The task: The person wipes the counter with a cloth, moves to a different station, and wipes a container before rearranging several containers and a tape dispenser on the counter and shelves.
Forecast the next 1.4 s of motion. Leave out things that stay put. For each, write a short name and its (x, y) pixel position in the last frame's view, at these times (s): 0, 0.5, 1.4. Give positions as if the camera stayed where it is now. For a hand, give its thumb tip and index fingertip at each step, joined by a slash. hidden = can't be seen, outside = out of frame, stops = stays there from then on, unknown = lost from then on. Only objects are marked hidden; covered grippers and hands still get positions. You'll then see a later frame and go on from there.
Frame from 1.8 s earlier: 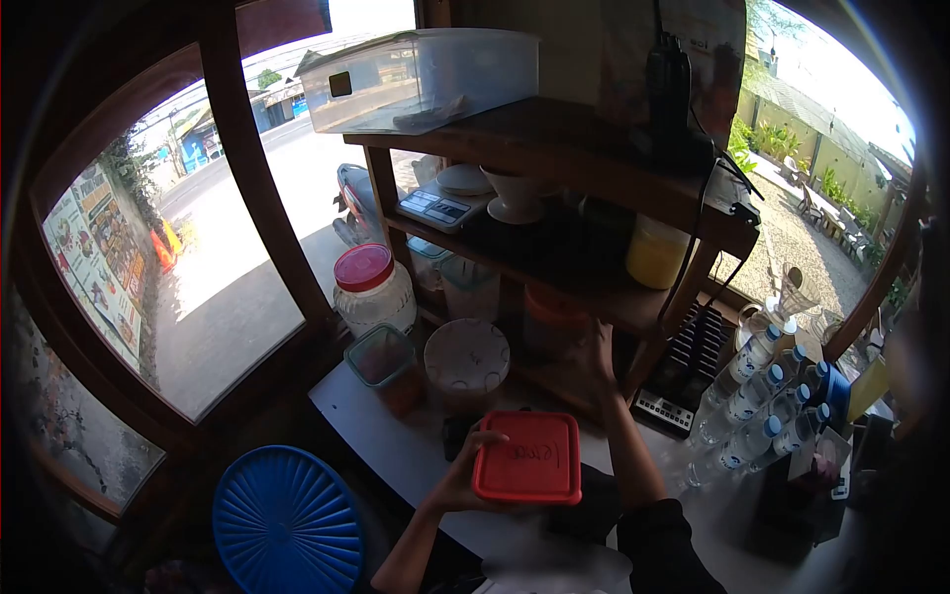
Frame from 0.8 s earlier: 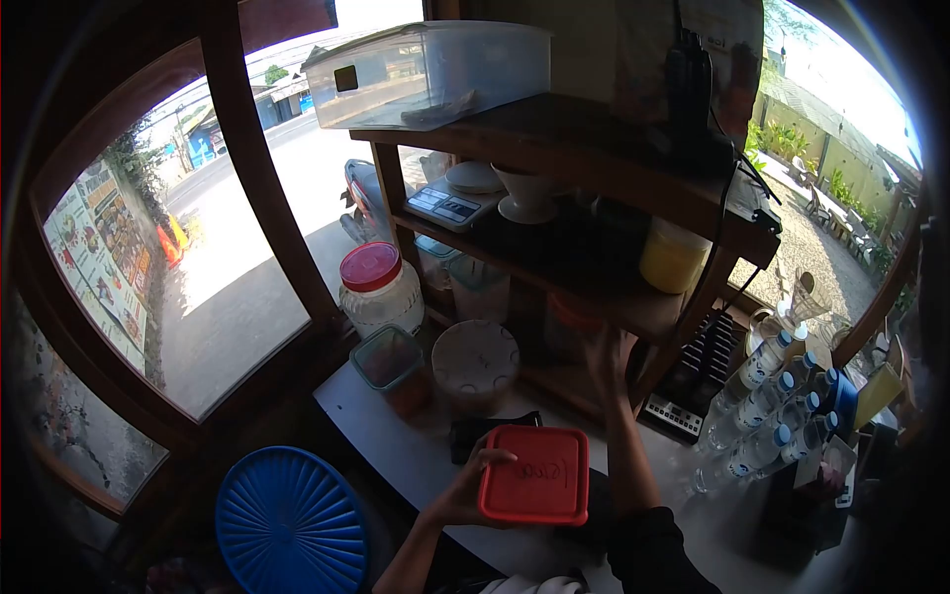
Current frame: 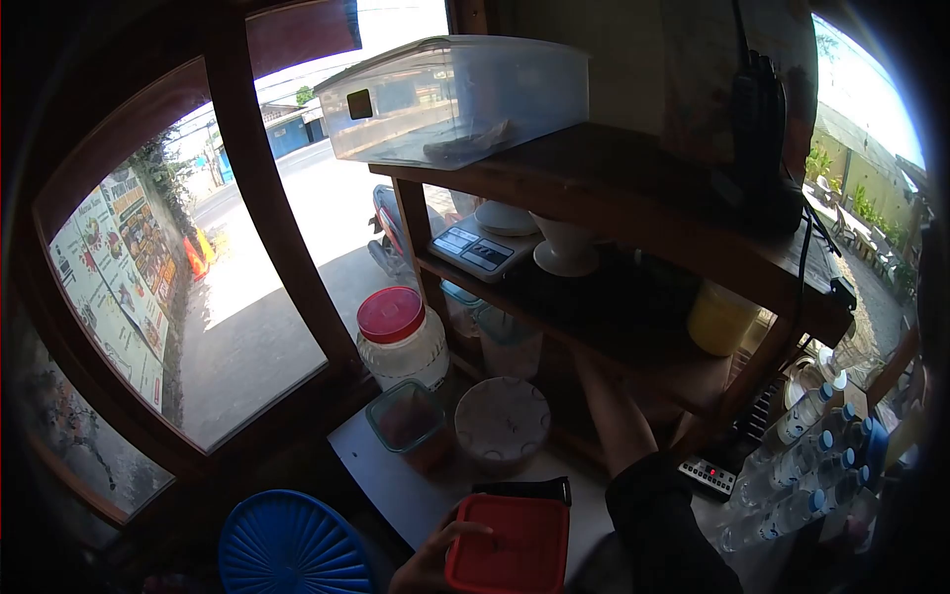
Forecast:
left hand: (494, 589)/(494, 526) (502, 574)/(495, 505) outside/(488, 538)
right hand: (566, 305)/(577, 287) (564, 301)/(578, 284) (575, 434)/(617, 402)

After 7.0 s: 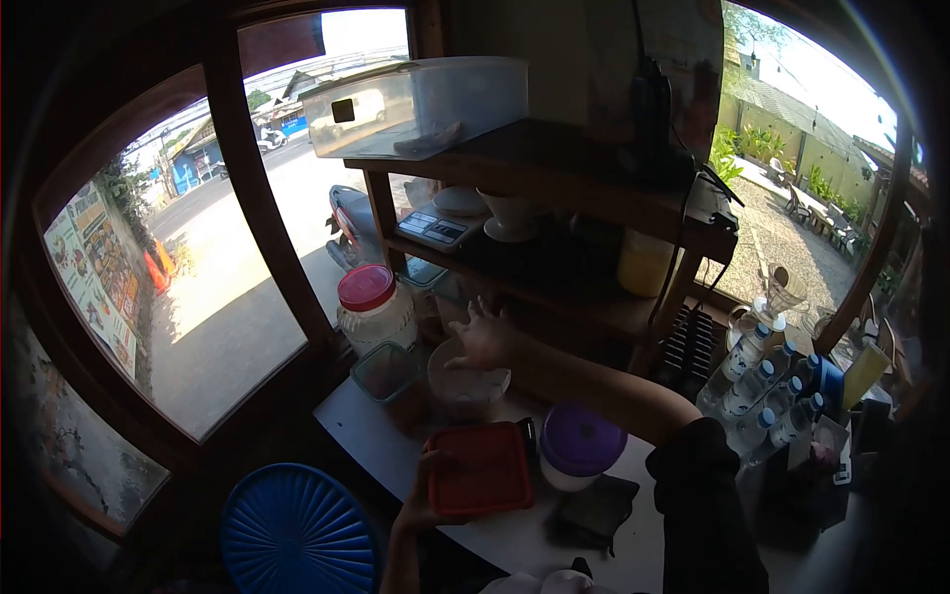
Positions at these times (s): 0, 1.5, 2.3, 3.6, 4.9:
square container with red lid: (481, 469) (438, 422) (401, 423) (413, 397) (337, 448)
round tub with whitish lid: (468, 380) (468, 380) (481, 369) hidden (512, 314)
left hand: (475, 523)/(448, 456) (474, 443)/(380, 417) (432, 446)/(358, 413) (434, 432)/(371, 393) (359, 454)/(289, 443)
right hand: (444, 366)/(453, 318) (513, 452)/(541, 399) (476, 392)/(511, 351) (505, 295)/(522, 280) (402, 402)/(422, 355)

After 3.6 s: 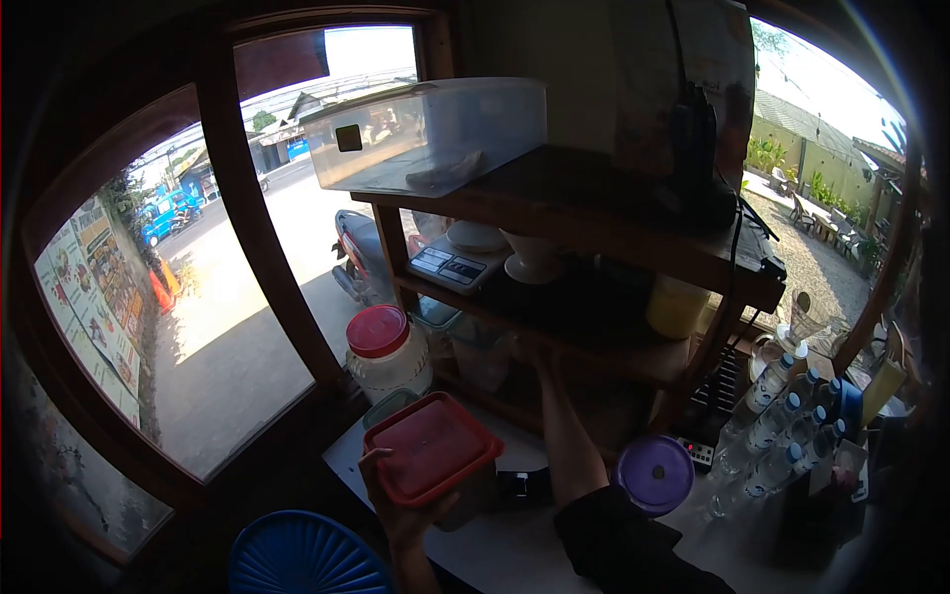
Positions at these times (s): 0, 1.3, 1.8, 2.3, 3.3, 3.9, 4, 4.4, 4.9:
square container with red lid: (435, 459) (354, 512) (388, 490) (399, 479) (570, 428) (609, 393) (606, 383) (601, 383) hidden
round container with purple lid: (653, 477) (653, 477) (653, 477) (653, 477) (653, 477) (656, 501) (658, 499) (662, 491) (657, 483)
clear square container with green-rimmed lid: (387, 408) (427, 446) (554, 380) (537, 372) hidden hidden hidden (539, 385) (539, 385)
left hand: (459, 496)/(389, 454) (378, 518)/(301, 506) (412, 498)/(336, 478) (426, 496)/(355, 467) (593, 439)/(535, 410) (639, 393)/(598, 356) (638, 383)/(608, 348) (625, 375)/(601, 352) (614, 354)/(607, 352)
right hand: (523, 332)/(541, 316) (421, 458)/(441, 408) (528, 386)/(579, 359) (520, 377)/(548, 335) (626, 461)/(635, 415) (644, 469)/(650, 435) (648, 470)/(654, 436) (657, 474)/(661, 439) (622, 507)/(623, 464)

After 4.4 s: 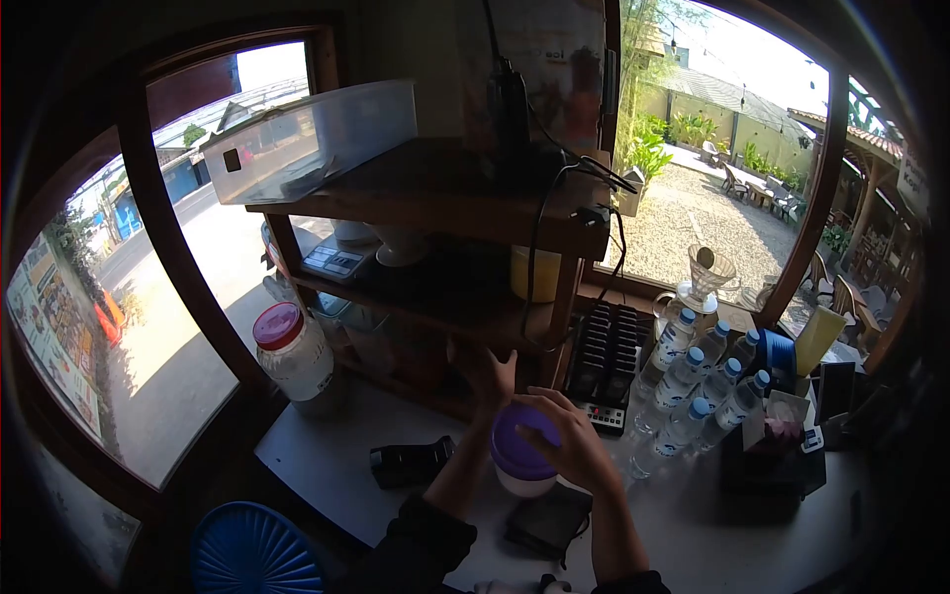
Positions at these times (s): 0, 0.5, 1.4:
left hand: (508, 345)/(477, 324) (495, 326)/(491, 325) (400, 490)/(380, 443)
right hand: (517, 433)/(520, 399) (500, 469)/(493, 426) (512, 479)/(532, 419)

